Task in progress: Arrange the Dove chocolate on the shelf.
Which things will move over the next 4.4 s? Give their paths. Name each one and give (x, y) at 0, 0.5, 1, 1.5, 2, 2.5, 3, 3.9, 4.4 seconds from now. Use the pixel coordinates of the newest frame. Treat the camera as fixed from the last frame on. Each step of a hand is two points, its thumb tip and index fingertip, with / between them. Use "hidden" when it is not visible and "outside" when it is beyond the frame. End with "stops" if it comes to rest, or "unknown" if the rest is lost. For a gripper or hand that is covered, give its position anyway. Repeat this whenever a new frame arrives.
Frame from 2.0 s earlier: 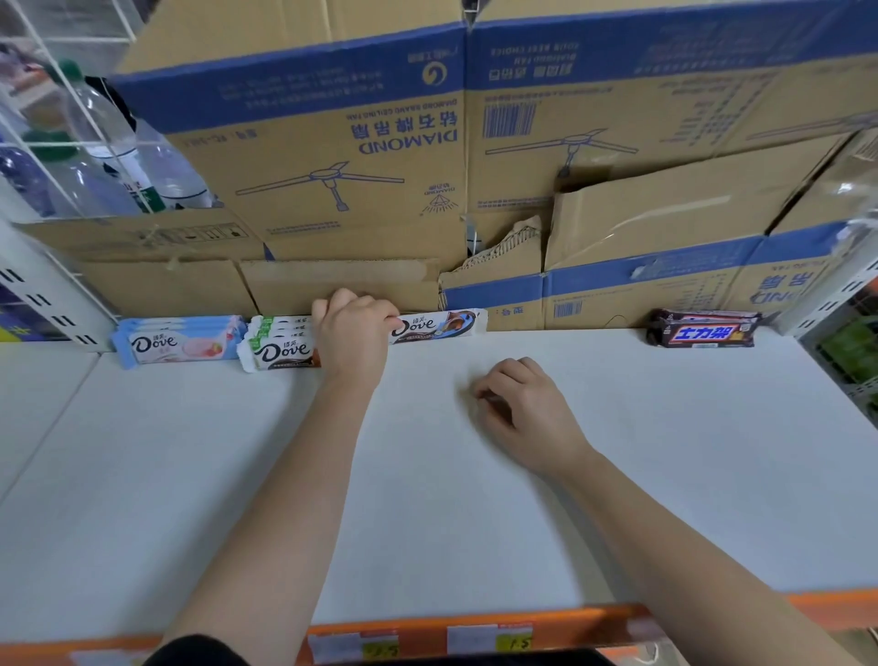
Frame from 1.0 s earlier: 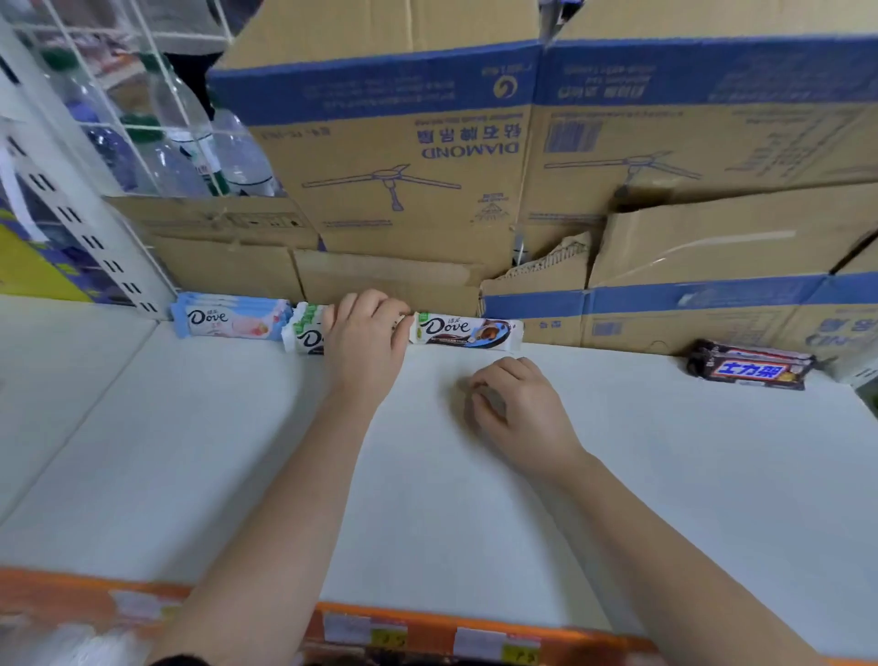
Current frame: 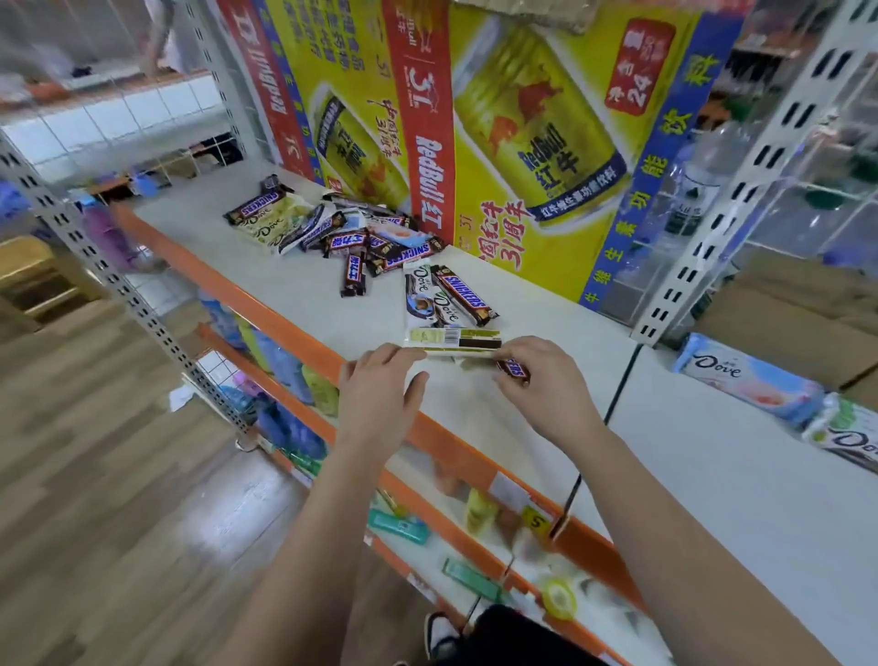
white and blue Dove bar: (418, 293) (417, 288) (435, 276) (529, 316) (622, 387) outside outside outside outside
white and blue Dove bar: (446, 308) (448, 313) (451, 318) (453, 324) (520, 299) (754, 488) outside outside outside
left hand: (418, 371)/(421, 353) (378, 318)/(382, 305) (379, 286)/(392, 281) (443, 327)/(463, 302) (503, 303)/(502, 288) (731, 498)/(732, 475) outside outside outside
right hand: (497, 372)/(492, 360) (414, 300)/(425, 297) (434, 289)/(436, 287) (516, 338)/(518, 334) (618, 395)/(625, 397) outside outside outside outside

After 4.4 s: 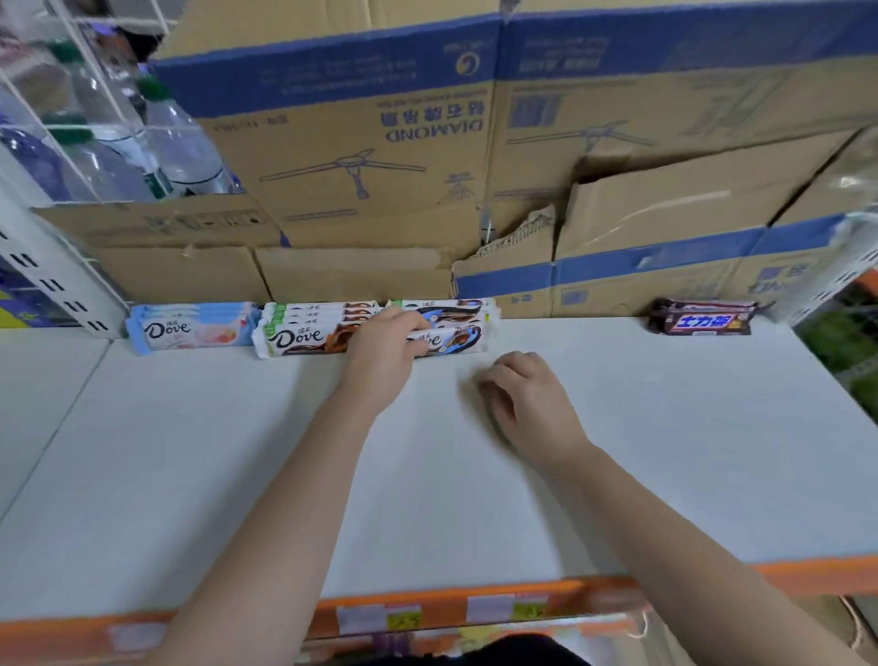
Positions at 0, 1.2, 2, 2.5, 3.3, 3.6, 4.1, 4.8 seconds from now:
white and blue Dove bar: (446, 314) (446, 314) (471, 299) (443, 323) (446, 310) (446, 310) (446, 310) hidden
white and blue Dove bar: (439, 339) (437, 358) (415, 371) (396, 369) (439, 336) (446, 328) (439, 325) (439, 325)
left hand: (422, 342)/(426, 328) (399, 359)/(403, 350) (377, 373)/(379, 365) (366, 372)/(367, 363) (416, 328)/(416, 314) (416, 327)/(415, 319) (370, 324)/(370, 324) outside
right hand: (499, 391)/(484, 385) (510, 346)/(508, 331) (491, 264)/(493, 266) (437, 316)/(410, 299) (511, 377)/(489, 379) (508, 380)/(489, 382) (442, 364)/(426, 356) outside

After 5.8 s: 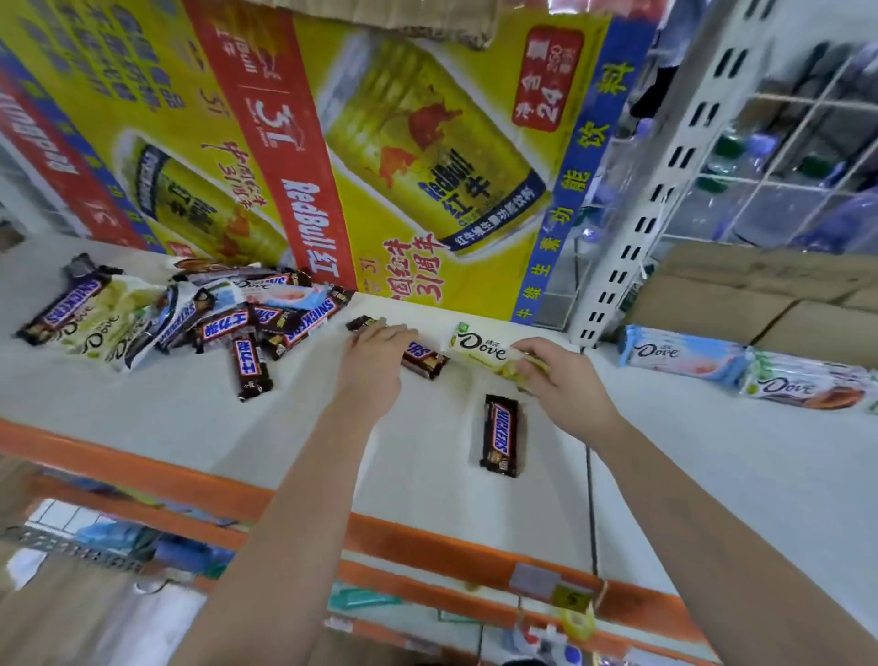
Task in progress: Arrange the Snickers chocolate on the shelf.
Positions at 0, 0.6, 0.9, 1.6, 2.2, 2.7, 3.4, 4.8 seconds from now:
yellow-green Dove bar: (494, 350) (643, 383) (768, 416) outside outside outside outside outside
long brown Snickers bar: (407, 352) (534, 337) (631, 378) (784, 415) outside outside outside outside
left hand: (382, 361)/(415, 324) (528, 336)/(529, 325) (641, 410)/(651, 361) (788, 427)/(800, 413) outside outside outside outside
right hand: (520, 363)/(510, 354) (656, 410)/(656, 376) (770, 445)/(780, 410) outside outside outside outside outside

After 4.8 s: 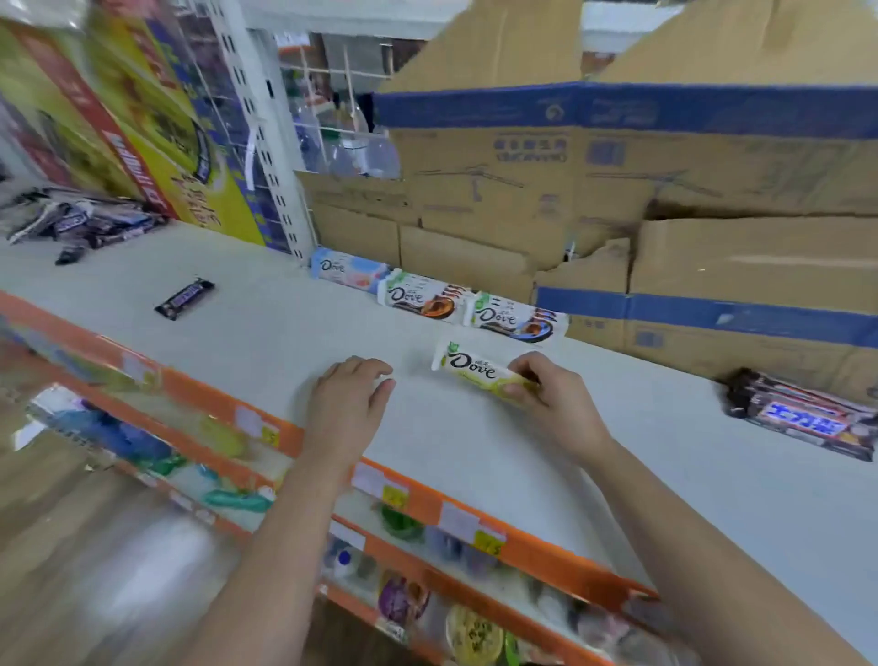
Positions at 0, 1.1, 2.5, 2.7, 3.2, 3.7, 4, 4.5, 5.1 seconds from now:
yellow-green Dove bar: (483, 372) (271, 253) (290, 256) stops
short brown Snickers bar: (185, 298) (185, 298) (152, 286) (131, 267) (123, 246) (232, 295) (370, 357) (578, 422) (713, 379)
medium brown Snickers bar: (71, 254) (71, 254) (71, 254) (71, 254) (84, 245) (200, 266) (308, 323) (490, 373) (593, 359)
left hand: (388, 380)/(387, 377) (187, 275)/(201, 281) (128, 261)/(139, 260) (89, 258)/(96, 251) (86, 260)/(88, 240) (205, 284)/(216, 261) (306, 336)/(320, 326) (487, 378)/(498, 373) (574, 369)/(587, 364)
right hand: (507, 387)/(509, 379) (278, 244)/(281, 247) (159, 293)/(171, 278) (142, 262)/(149, 267) (142, 248)/(134, 249) (241, 293)/(242, 288) (372, 362)/(379, 354) (574, 435)/(589, 427) (728, 403)/(731, 392)

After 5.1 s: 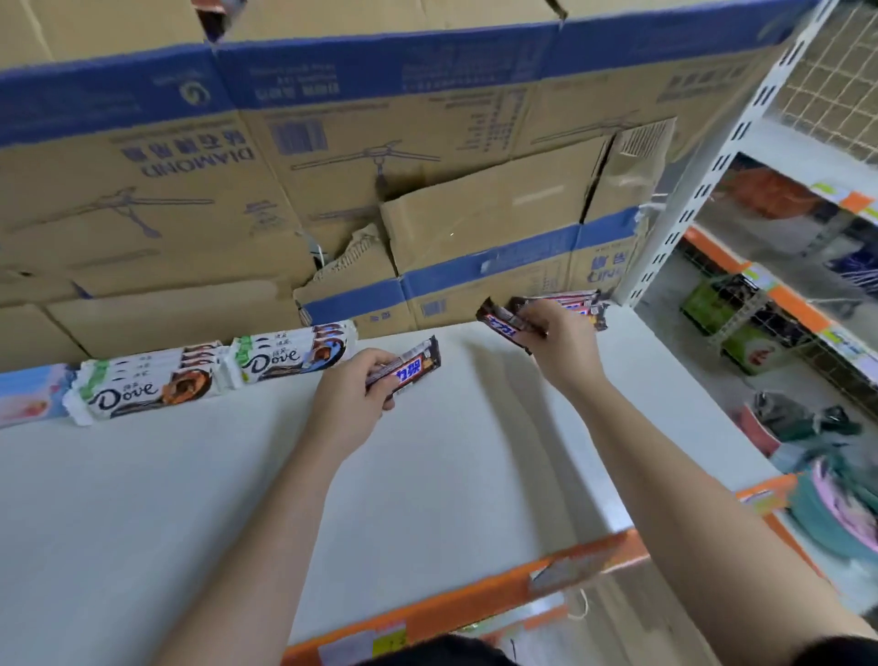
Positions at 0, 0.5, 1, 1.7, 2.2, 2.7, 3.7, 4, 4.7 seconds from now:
short brown Snickers bar: (505, 324) (487, 316) (528, 362) (532, 358) (500, 332) (403, 334) stops
medium brown Snickers bar: (406, 368) (409, 373) (469, 324) (471, 317) stops
left hand: (390, 377)/(401, 366) (393, 381)/(398, 366) (457, 330)/(459, 315) (459, 316)/(444, 311) (432, 332)/(425, 318) (378, 387)/(379, 382) (329, 423)/(328, 411) (155, 507)/(158, 495) outside
right hand: (523, 339)/(520, 328) (509, 315)/(495, 306) (551, 363)/(537, 352) (553, 354)/(539, 345) (520, 328)/(512, 320) (427, 325)/(416, 323) (396, 385)/(376, 391) (261, 454)/(234, 452) outside

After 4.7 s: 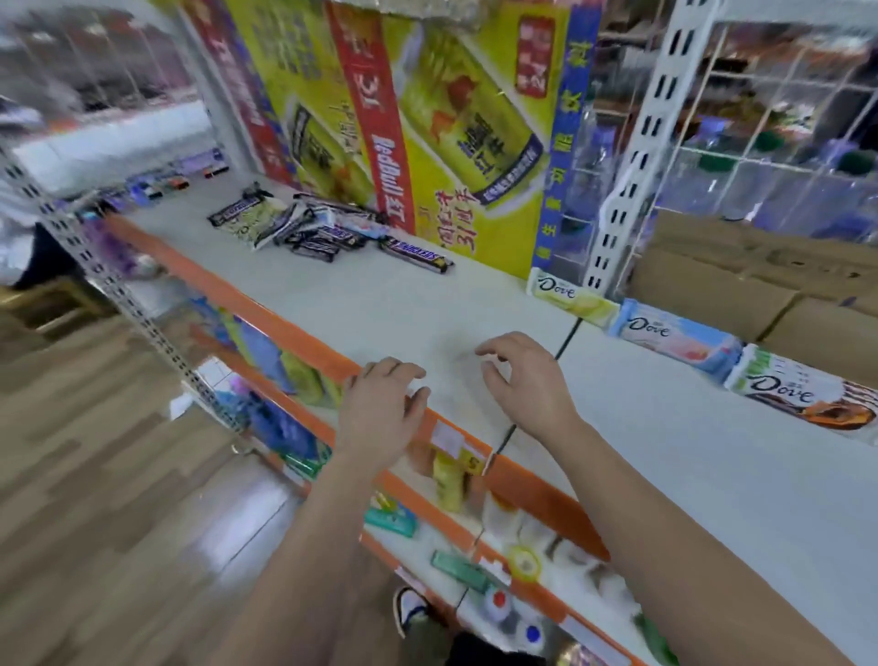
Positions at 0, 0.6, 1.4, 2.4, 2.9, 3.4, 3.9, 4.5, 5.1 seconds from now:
long brown Snickers bar: (416, 254) (399, 248) (401, 279) (658, 477) outside outside outside outside outside
long brown Snickers bar: (336, 236) (336, 236) (347, 247) (579, 399) (849, 520) outside outside outside outside
left hand: (423, 387)/(423, 377) (319, 272)/(323, 262) (334, 249)/(350, 228) (567, 416)/(595, 399) (861, 546)/(866, 514) outside outside outside outside
right hand: (488, 363)/(477, 354) (399, 256)/(406, 247) (381, 287)/(405, 273) (656, 500)/(654, 494) outside outside outside outside outside

